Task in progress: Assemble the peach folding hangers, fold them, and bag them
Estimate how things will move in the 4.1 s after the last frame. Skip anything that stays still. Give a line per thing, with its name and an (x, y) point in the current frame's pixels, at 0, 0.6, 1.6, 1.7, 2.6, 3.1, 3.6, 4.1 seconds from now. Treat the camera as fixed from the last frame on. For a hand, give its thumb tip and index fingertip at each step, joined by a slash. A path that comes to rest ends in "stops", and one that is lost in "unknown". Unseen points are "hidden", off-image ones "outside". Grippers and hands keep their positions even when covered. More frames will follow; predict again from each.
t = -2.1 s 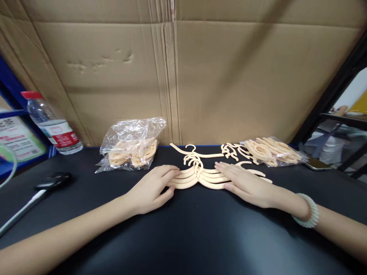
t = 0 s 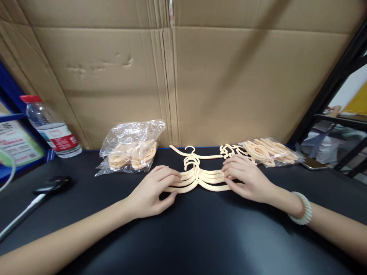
peach folding hanger: (192, 155) (192, 155) (193, 141) (193, 143) (193, 171) stops
peach hanger end piece: hidden hidden (248, 147) (250, 146) (245, 137) (252, 156) (244, 159) (238, 164)
left hand: (174, 190)/(183, 186) (170, 165)/(176, 159) (183, 147)/(182, 147) (182, 152)/(181, 152) (179, 182)/(182, 176) stops
right hand: (228, 178)/(227, 181) (243, 156)/(233, 156) (245, 148)/(241, 147) (248, 144)/(246, 144) (245, 149)/(247, 150) (235, 166)/(239, 162) (234, 172)/(235, 172) (232, 179)/(233, 177)

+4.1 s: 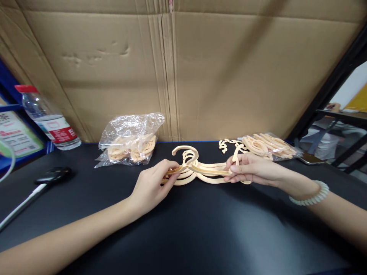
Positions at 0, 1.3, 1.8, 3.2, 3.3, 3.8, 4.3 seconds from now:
peach folding hanger: (189, 166) (188, 165) (190, 167) (190, 163) (192, 166) (187, 185) (192, 179)
peach hanger end piece: (236, 157) (238, 153) (233, 155) (245, 170) (246, 174) (256, 195) hidden
left hand: (178, 173)/(178, 169) (177, 172)/(178, 171) (177, 173)/(179, 171) (176, 173)/(179, 168) (177, 176)/(180, 170) (182, 190)/(184, 188) (180, 188)/(186, 191)
right hand: (229, 171)/(230, 170) (229, 162)/(231, 166) (227, 166)/(231, 168) (262, 134)/(263, 140) (263, 134)/(265, 139) (226, 172)/(231, 174) (223, 192)/(230, 189)

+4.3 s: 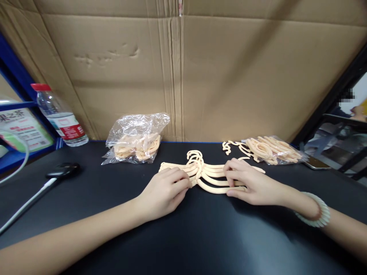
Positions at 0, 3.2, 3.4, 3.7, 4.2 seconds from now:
peach folding hanger: (196, 180) (200, 161) stops
left hand: (185, 187)/(191, 191) (189, 186)/(197, 182) stops

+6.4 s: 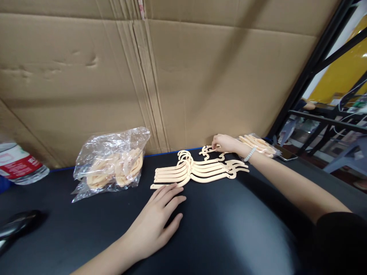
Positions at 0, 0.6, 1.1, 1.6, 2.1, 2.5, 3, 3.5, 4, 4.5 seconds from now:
peach folding hanger: (190, 176) (190, 176) (190, 176) (190, 176) (190, 176) (191, 178) (194, 173) (213, 174) (216, 178) (215, 179)
peach hanger end piece: (236, 172) (236, 172) (236, 172) (236, 172) (239, 171) (241, 170) stops
peach hanger end piece: hidden (213, 148) (213, 150) (213, 150) (198, 169) (157, 195) (134, 197) (141, 183) (148, 185) (149, 185)
left hand: (177, 213)/(187, 201) (177, 213)/(187, 201) (177, 215)/(188, 202) (177, 216)/(190, 210) (185, 209)/(188, 200) (167, 193)/(169, 203) (162, 187)/(154, 193) (162, 188)/(159, 190) (161, 193)/(158, 195) (162, 196)/(159, 196)
right hand: (216, 148)/(214, 149) (220, 150)/(211, 152) (214, 148)/(209, 150) (212, 150)/(213, 152) (191, 176)/(194, 177) (191, 192)/(193, 189) (206, 178)/(209, 180) (216, 175)/(211, 175) (216, 177)/(210, 179) (216, 177)/(210, 179)

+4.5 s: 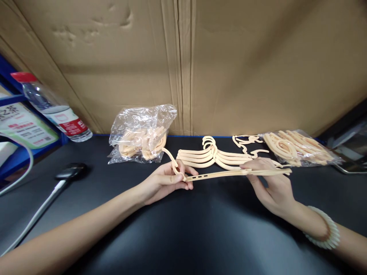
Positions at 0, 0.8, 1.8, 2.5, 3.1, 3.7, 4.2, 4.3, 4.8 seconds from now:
peach folding hanger: (245, 172) (245, 180) (244, 160) (219, 183) (217, 173) (217, 168) stops
peach hanger end piece: (284, 172) hidden (299, 186) (286, 182) (288, 183) (289, 186) (277, 187) stops
peach hanger end piece: (174, 163) (172, 162) (163, 166) (158, 195) (156, 189) (158, 181) stops
left hand: (186, 177)/(183, 176) (190, 179)/(180, 176) (189, 173)/(180, 173) (209, 240)/(219, 240) (203, 228)/(215, 212) (203, 226)/(215, 204) (202, 227)/(219, 217) stops
right hand: (249, 171)/(241, 172) (251, 179)/(240, 176) (249, 172)/(247, 158) (232, 189)/(228, 186) (231, 185)/(226, 179) (231, 184)/(225, 175) (251, 154)/(245, 150) (248, 159)/(242, 153) (248, 156)/(243, 152)

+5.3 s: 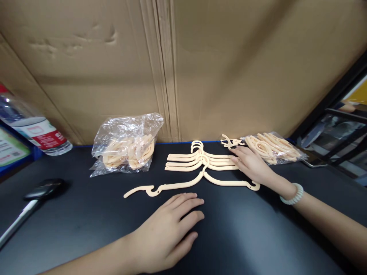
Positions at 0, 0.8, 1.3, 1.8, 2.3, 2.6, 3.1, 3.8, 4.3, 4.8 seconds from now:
peach folding hanger: (202, 162) (202, 162) (202, 163) (226, 138) (239, 163) (240, 166) (239, 169) (236, 176) (235, 165) (236, 167)
peach hanger end piece: (229, 143) (181, 188) (178, 186) (175, 181) (165, 179) (166, 178) (168, 177) (164, 181) (164, 175) (167, 175)
left hand: (190, 234)/(207, 223) (189, 190)/(189, 198) (194, 197)/(184, 199) (192, 197)/(188, 199) (183, 188)/(180, 192) (183, 191)/(179, 192) (183, 191)/(181, 190) (184, 192)/(173, 196) (182, 188)/(178, 190) (182, 187)/(179, 193)
right hand: (233, 157)/(228, 151) (222, 182)/(211, 174) (221, 170)/(223, 171) (239, 153)/(235, 147) (243, 168)/(239, 166) (243, 170)/(240, 169) (243, 171)/(240, 170) (240, 175)/(240, 176) (243, 170)/(240, 171) (244, 170)/(241, 170)

